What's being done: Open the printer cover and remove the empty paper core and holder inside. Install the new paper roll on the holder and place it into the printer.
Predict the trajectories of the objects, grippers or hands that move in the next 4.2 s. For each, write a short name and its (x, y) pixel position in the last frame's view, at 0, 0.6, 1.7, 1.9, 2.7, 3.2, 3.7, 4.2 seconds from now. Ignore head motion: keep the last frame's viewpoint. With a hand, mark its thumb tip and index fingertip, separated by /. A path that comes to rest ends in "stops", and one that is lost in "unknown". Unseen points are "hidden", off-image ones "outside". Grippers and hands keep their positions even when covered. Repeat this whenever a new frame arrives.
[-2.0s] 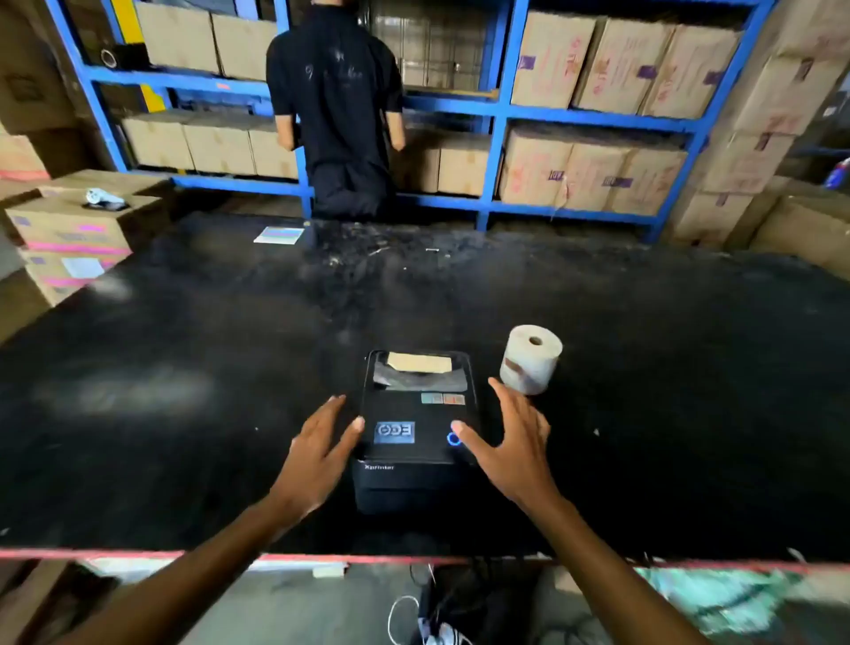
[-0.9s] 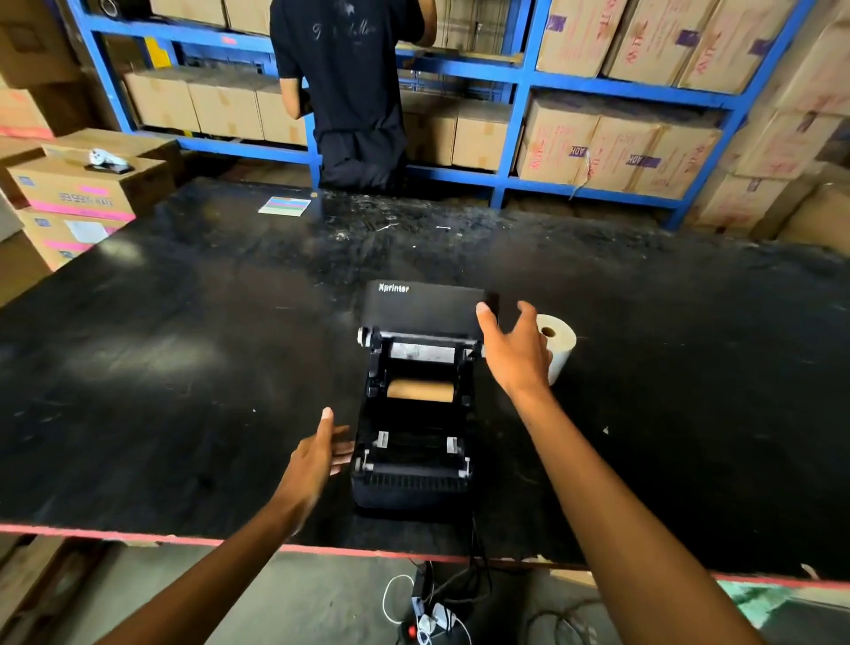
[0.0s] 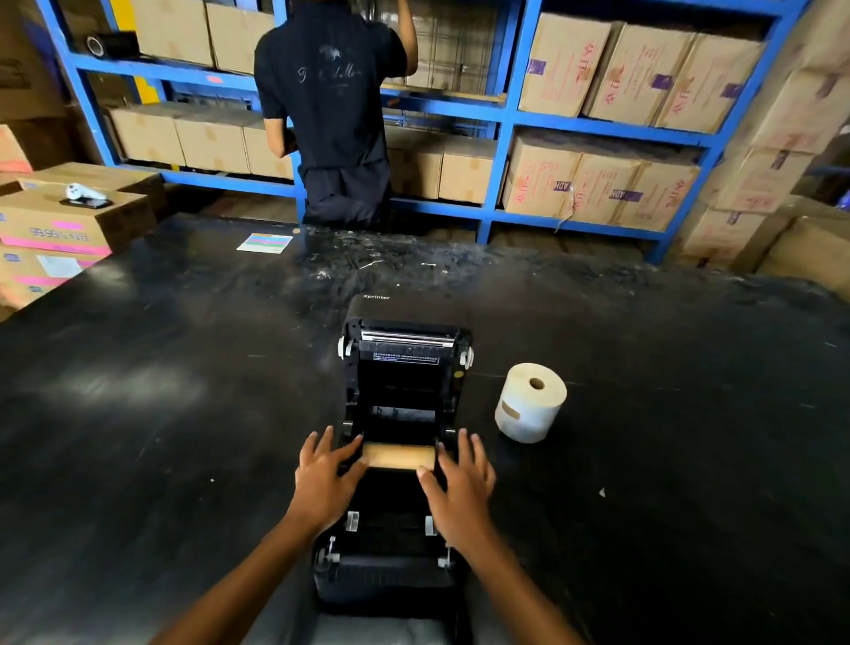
empty brown cardboard core: (398, 456) (577, 444) (570, 490) stops
black roll holder spindle: (440, 456) (623, 446) (640, 487) (644, 489) (635, 504) (635, 504) (635, 504) hidden
black holder end plate: (359, 455) (521, 438) (557, 463) (557, 463) (557, 463) hidden hidden hidden
white paper roll: (530, 403) (530, 403) (530, 403) (530, 403) (534, 399) (553, 402) (592, 425) (615, 440)
small brown tape piece: (510, 411) (510, 411) (510, 411) (510, 411) (536, 396) (553, 385) (624, 426) (661, 449)
left hand: (363, 459)/(354, 432) (535, 438)/(522, 420) (545, 502)/(542, 489) (544, 504)/(542, 489) (501, 394)/(506, 413) (536, 389)/(543, 403) (608, 415)/(593, 411) (625, 425)/(606, 426)
right hand: (421, 467)/(432, 442) (604, 449)/(600, 434) (652, 472)/(641, 464) (654, 477)/(639, 472) (547, 399)/(545, 374) (587, 385)/(585, 386) (629, 421)/(625, 409) (657, 446)/(667, 449)

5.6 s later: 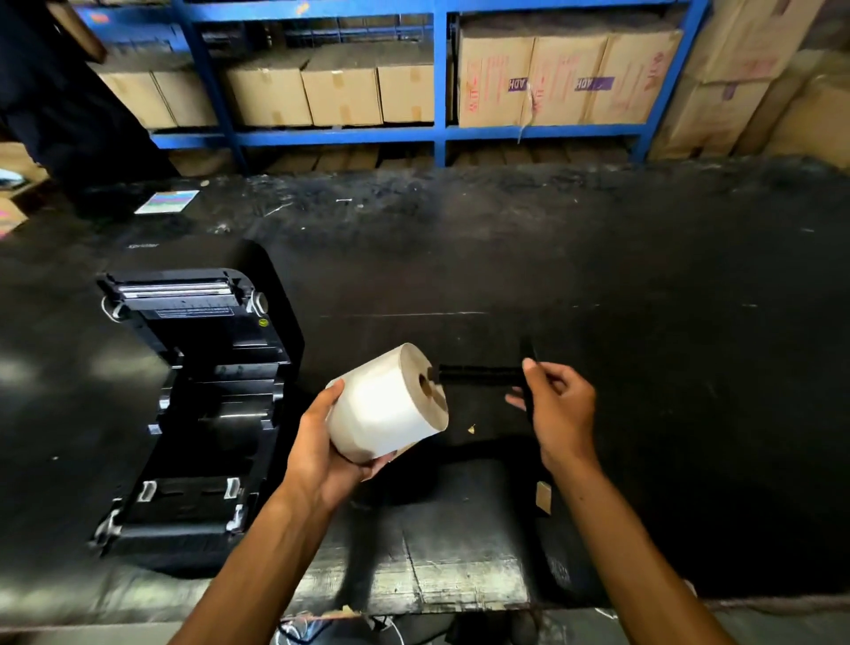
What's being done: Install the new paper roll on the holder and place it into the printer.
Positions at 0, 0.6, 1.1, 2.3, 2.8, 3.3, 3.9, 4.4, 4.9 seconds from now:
black roll holder spindle: (489, 376) (473, 366) (498, 347) (408, 357) (375, 367) (288, 372) (241, 403) (249, 401) (254, 416)
black holder end plate: hidden hidden hidden (399, 354) (384, 372) hidden hidden hidden hidden
white paper roll: (386, 403) (415, 376) (447, 357) (455, 357) (432, 365) (240, 400) (201, 417) (207, 414) (213, 419)
left hand: (347, 383)/(356, 385) (387, 355)/(400, 358) (423, 332)/(424, 344) (403, 373)/(397, 361) (367, 375)/(372, 356) (191, 388)/(206, 409) (162, 418)/(168, 405) (159, 419)/(164, 395) (158, 443)/(159, 410)
right hand: (529, 362)/(527, 365) (472, 362)/(473, 343) (494, 340)/(488, 316) (484, 329)/(465, 332) (456, 338)/(450, 323) (241, 381)/(266, 333) (200, 418)/(226, 374) (207, 417)/(239, 377) (220, 431)/(240, 422)

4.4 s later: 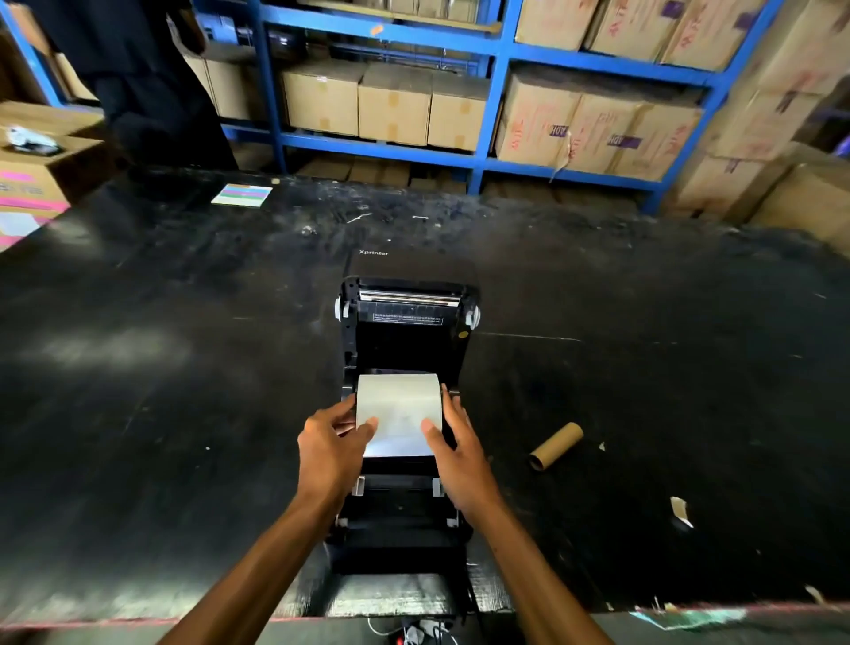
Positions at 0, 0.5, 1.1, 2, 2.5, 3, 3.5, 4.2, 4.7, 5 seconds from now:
white paper roll: (398, 415) (399, 421) (399, 425) (399, 432) (400, 432) (397, 433) (400, 434) (396, 440) (397, 445) (397, 449)
left hand: (373, 417)/(366, 394) (370, 439)/(361, 408) (359, 455)/(358, 452) (375, 461)/(352, 449) (364, 459)/(348, 448) (356, 467)/(350, 451) (359, 453)/(349, 432) (351, 461)/(339, 424) (369, 577)/(381, 576) (367, 621)/(379, 619)
right hand: (423, 418)/(438, 383) (429, 433)/(434, 426) (431, 460)/(432, 471) (424, 463)/(433, 474) (423, 466)/(434, 486) (425, 466)/(426, 478) (427, 470)/(428, 484) (418, 518)/(412, 514) (417, 588)/(412, 579) (411, 634)/(412, 630)

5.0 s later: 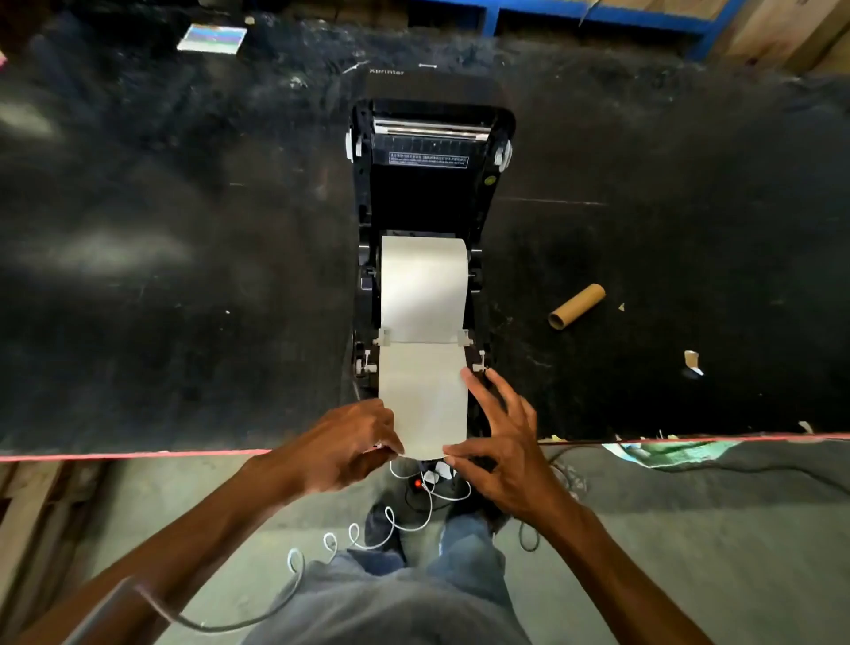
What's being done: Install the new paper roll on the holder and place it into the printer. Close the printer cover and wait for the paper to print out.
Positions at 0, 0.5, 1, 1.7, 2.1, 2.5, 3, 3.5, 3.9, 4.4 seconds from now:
black printer cover: (429, 154) (430, 158) (430, 180) (427, 291) stops
white paper roll: (424, 299) (425, 415) (425, 415) (425, 415) (425, 415) (425, 415) (425, 415) (425, 415) (425, 415) hidden
left hand: (402, 448)/(412, 447) (355, 344)/(362, 361) (326, 319)/(351, 347) (354, 332)/(325, 318) (352, 341)/(336, 325) (352, 341)/(334, 321) stops
right hand: (443, 457)/(442, 455) (491, 191)/(493, 170) (520, 179)/(521, 161) (501, 335)/(508, 307) (496, 343)/(490, 333) (496, 345)/(492, 333) (494, 341)/(493, 331) (497, 343)/(496, 336) (497, 345)/(492, 339) (497, 342)/(481, 340)

